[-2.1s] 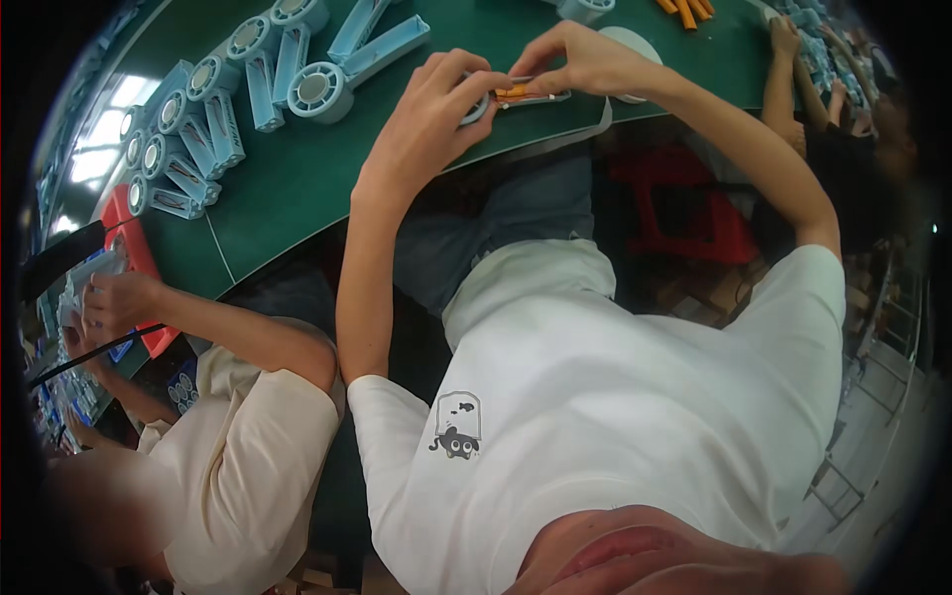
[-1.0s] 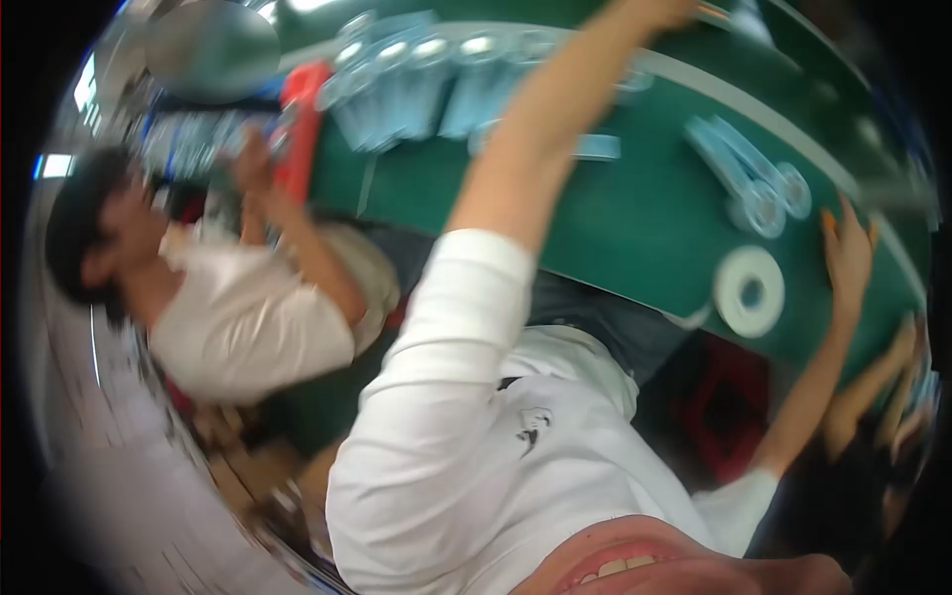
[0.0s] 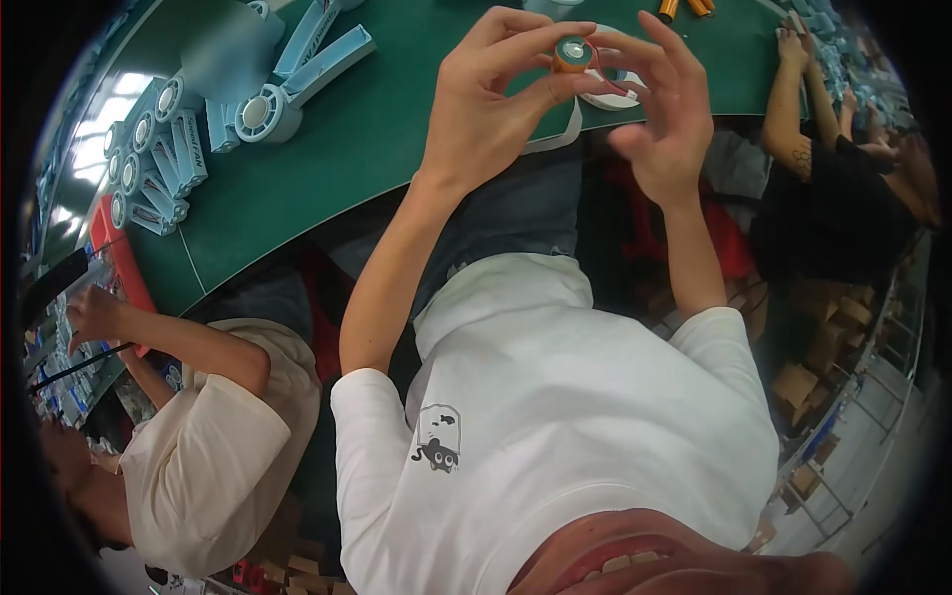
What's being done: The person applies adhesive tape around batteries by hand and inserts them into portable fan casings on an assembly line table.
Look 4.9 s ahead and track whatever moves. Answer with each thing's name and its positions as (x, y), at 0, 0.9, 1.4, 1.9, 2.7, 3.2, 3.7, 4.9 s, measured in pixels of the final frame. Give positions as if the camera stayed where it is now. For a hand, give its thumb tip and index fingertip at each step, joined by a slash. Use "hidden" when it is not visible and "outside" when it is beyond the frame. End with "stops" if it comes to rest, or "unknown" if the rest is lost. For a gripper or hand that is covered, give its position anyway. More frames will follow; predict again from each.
white tape roll: (610, 82) (600, 50) (401, 124) (455, 57) (481, 18) (414, 41) (463, 13) hidden
orange battery: (573, 55) (612, 185) (518, 93) (606, 128) (570, 55) (510, 50) (593, 33) hidden
left hand: (575, 98)/(586, 26) (572, 119)/(603, 74) (416, 186)/(400, 118) (479, 112)/(462, 57) (506, 85)/(489, 35) (446, 105)/(408, 69) (510, 71)/(473, 28) unknown
right hand: (608, 91)/(626, 22) (621, 182)/(621, 133) (541, 95)/(491, 24) (626, 146)/(609, 58) (573, 61)/(590, 16) (511, 48)/(528, 20) (614, 30)/(636, 19) (688, 39)/(703, 36)

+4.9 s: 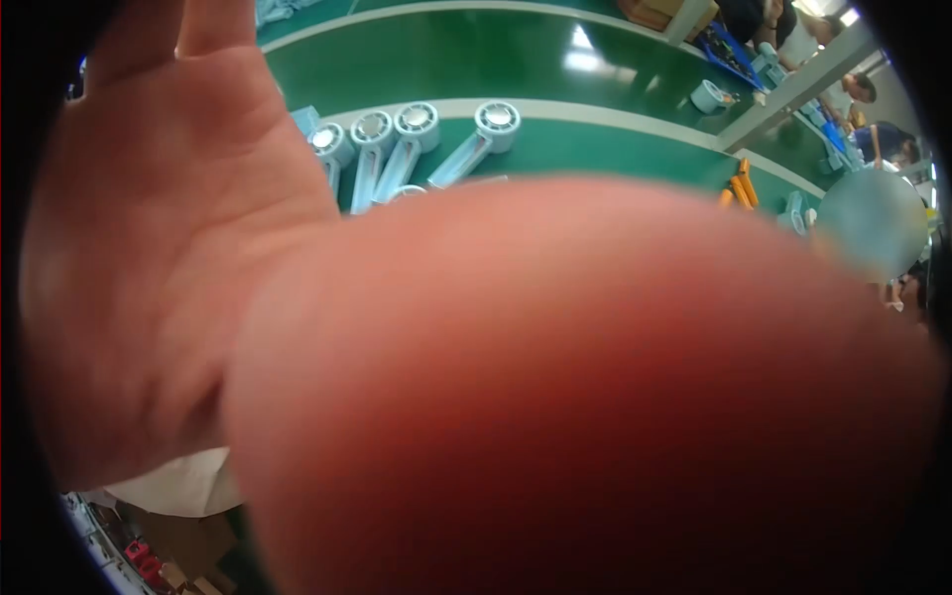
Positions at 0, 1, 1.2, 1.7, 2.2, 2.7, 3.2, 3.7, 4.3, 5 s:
light blue fan casing: (412, 192) (452, 200) (466, 218) (556, 264) (557, 255) (572, 259) (571, 262) (560, 262) (575, 267) (612, 98)
orange battery: hidden (731, 237) (733, 238) (583, 306) (584, 322) (599, 318) (620, 257) (562, 261) (579, 260) (631, 102)
left hand: (569, 443)/(506, 171) (423, 237)/(409, 194) (437, 254)/(436, 209) (512, 275)/(540, 250) (524, 261)/(531, 250) (549, 266)/(550, 251) (554, 266)/(548, 259) (550, 266)/(545, 256) (541, 263)/(541, 251) (601, 98)/(595, 88)
right hand: (736, 240)/(747, 236) (737, 241)/(747, 233) (738, 244)/(750, 235) (584, 318)/(587, 287) (587, 335)/(589, 303) (600, 325)/(603, 290) (629, 268)/(638, 244) (575, 253)/(568, 243) (597, 272)/(590, 257) (725, 262)/(736, 296)

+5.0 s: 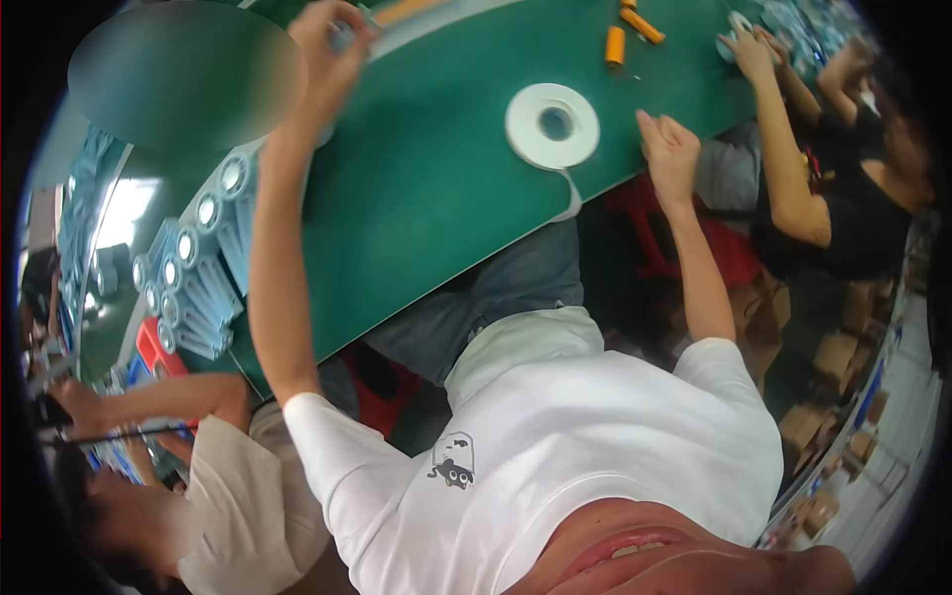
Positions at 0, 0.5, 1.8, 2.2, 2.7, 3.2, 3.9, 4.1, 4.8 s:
white tape roll: (552, 125) (552, 125) (424, 156) (371, 158) (390, 157) (420, 152) (414, 146) (413, 147) (592, 98)
light blue fan casing: (384, 21) outside hidden hidden hidden hidden hidden hidden hidden
orange battery: (614, 46) (618, 55) (608, 98) (513, 259) (498, 172) (497, 157) (488, 162) (508, 145) (665, 88)
left hand: (370, 31)/(356, 26) (441, 20)/outside (447, 207)/(443, 164) (417, 204)/(369, 161) (437, 206)/(383, 168) (466, 200)/(433, 153) (445, 196)/(427, 147) (461, 188)/(413, 137) (570, 95)/(586, 59)
right hand: (639, 116)/(669, 149) (619, 44)/(621, 34) (608, 96)/(615, 75) (513, 261)/(495, 224) (495, 180)/(492, 146) (492, 160)/(496, 124) (490, 165)/(500, 133) (518, 147)/(532, 120) (679, 84)/(690, 76)

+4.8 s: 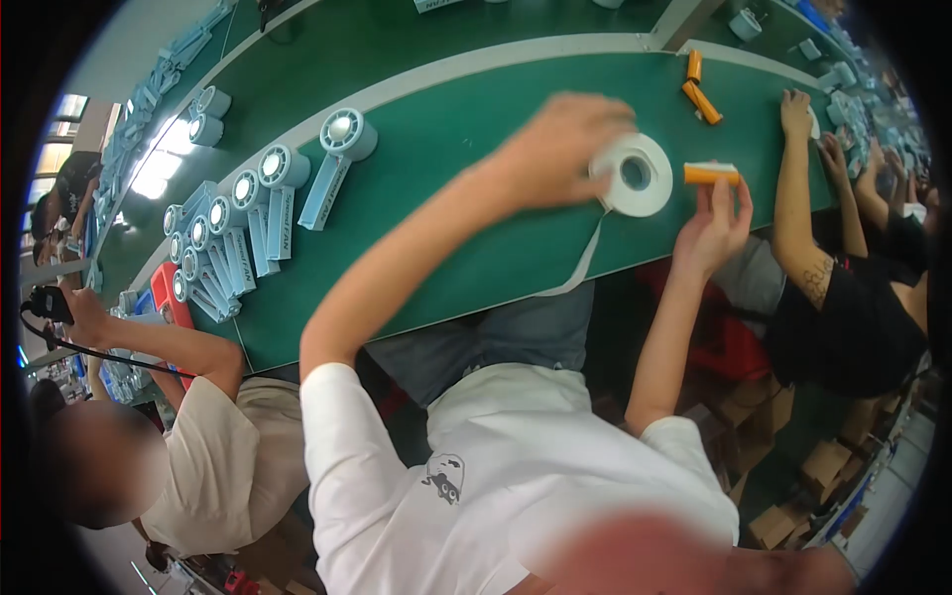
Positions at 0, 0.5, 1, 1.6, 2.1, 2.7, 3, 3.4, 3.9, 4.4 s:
orange battery: (711, 176) (695, 173) (694, 172) (616, 265) (484, 326) (468, 278) (464, 278) (459, 278) (469, 182) hidden
light blue fan casing: hidden outside (419, 182) (458, 245) (450, 275) (439, 277) (434, 278) (444, 278) (429, 187) outside
light blue fan casing: hidden outside (466, 202) (498, 206) stops
left hand: (608, 169)/(631, 135) (490, 13)/outside (476, 244)/(440, 214) (426, 246)/(436, 232) (433, 282)/(430, 276) (424, 292)/(430, 283) (423, 298)/(428, 288) (430, 296)/(431, 290) (409, 203)/(391, 191) (525, 34)/(560, 17)
right hand: (724, 176)/(737, 169) (707, 178)/(720, 168) (703, 175)/(718, 164) (622, 267)/(645, 237) (489, 329)/(486, 307) (490, 289)/(471, 280) (470, 287)/(454, 275) (474, 277)/(483, 260) (698, 226)/(716, 273) (717, 198)/(717, 197)

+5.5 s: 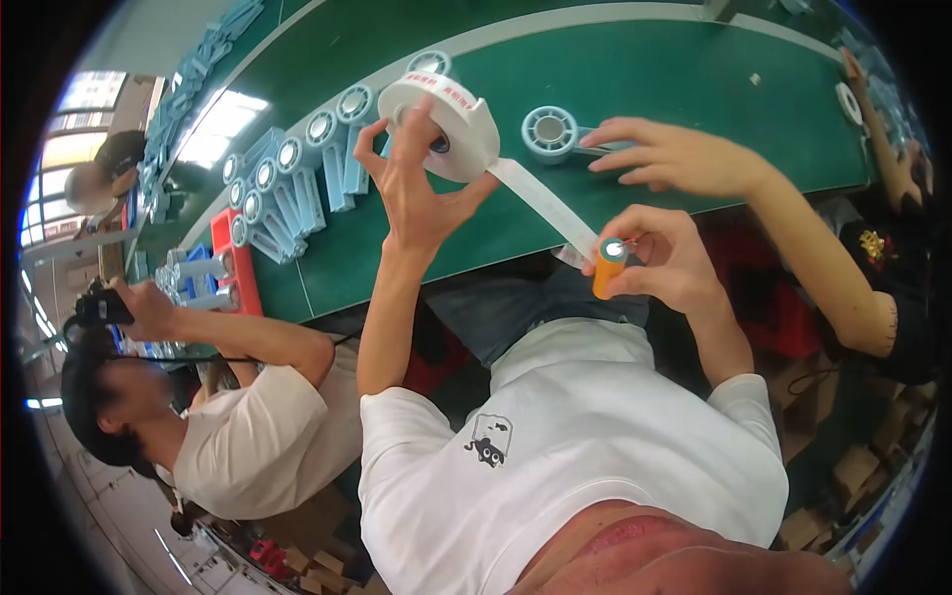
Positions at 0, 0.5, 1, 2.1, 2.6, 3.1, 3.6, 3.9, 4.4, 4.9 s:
white tape roll: (439, 128) (446, 157) (465, 164) (626, 127) stops
orange battery: (608, 268) (565, 180) (537, 186) (770, 165) (643, 198) (555, 251) (556, 251) (574, 239) (543, 184) (521, 192)
light blue fan casing: (425, 71) (425, 71) (425, 71) (425, 71) (497, 199) (508, 194) (514, 200) (520, 197) (522, 190) (513, 189)
left hand: (494, 165)/(431, 98) (488, 213)/(455, 138) (495, 215)/(486, 151) (426, 146)/(401, 124) (551, 240)/(557, 212) (491, 212)/(496, 191) (503, 218)/(495, 210) (499, 217)/(490, 209) (492, 214)/(489, 204) (489, 215)/(486, 204)
right hand: (605, 292)/(597, 253) (553, 192)/(563, 141) (516, 200)/(532, 147) (776, 166)/(790, 158) (649, 202)/(666, 167) (560, 259)/(556, 235) (557, 262)/(552, 234) (565, 250)/(568, 208) (545, 199)/(532, 188) (525, 194)/(515, 172)

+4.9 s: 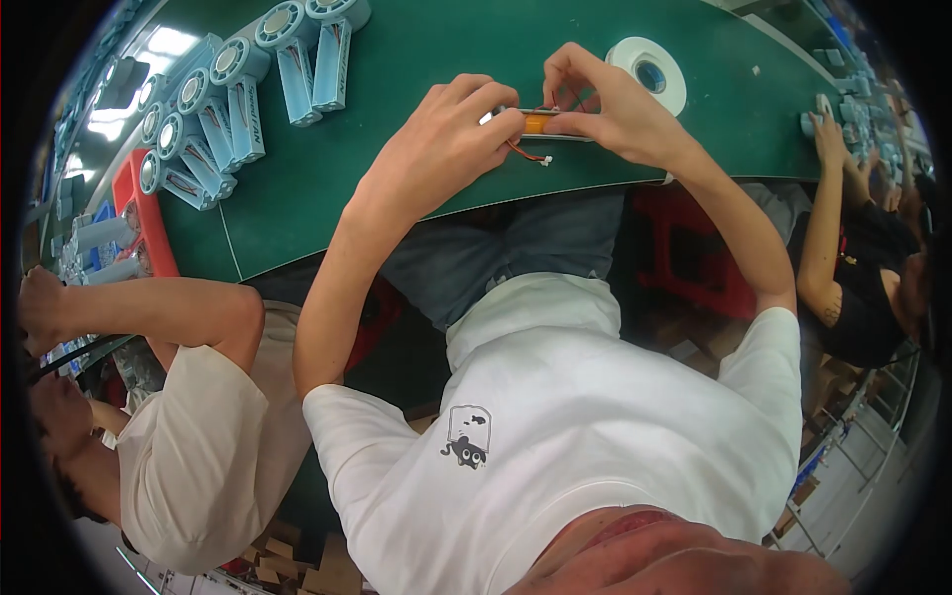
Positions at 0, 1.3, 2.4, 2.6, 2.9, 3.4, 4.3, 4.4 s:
orange battery: (535, 123) outside outside outside outside hidden hidden hidden
light blue fan casing: (515, 120) outside outside outside outside outside hidden hidden
left hand: (500, 143)/(507, 128) outside (612, 65)/(629, 47) (609, 69)/(627, 51) (581, 97)/(600, 76) (519, 170)/(531, 158) (514, 174)/(529, 166) (517, 177)/(531, 167)
right hand: (548, 125)/(540, 98) (747, 127)/(746, 161) (646, 223)/(641, 246) (645, 222)/(639, 244) (657, 220)/(651, 242) (765, 190)/(761, 226) (740, 159)/(738, 196) (746, 161)/(727, 181)

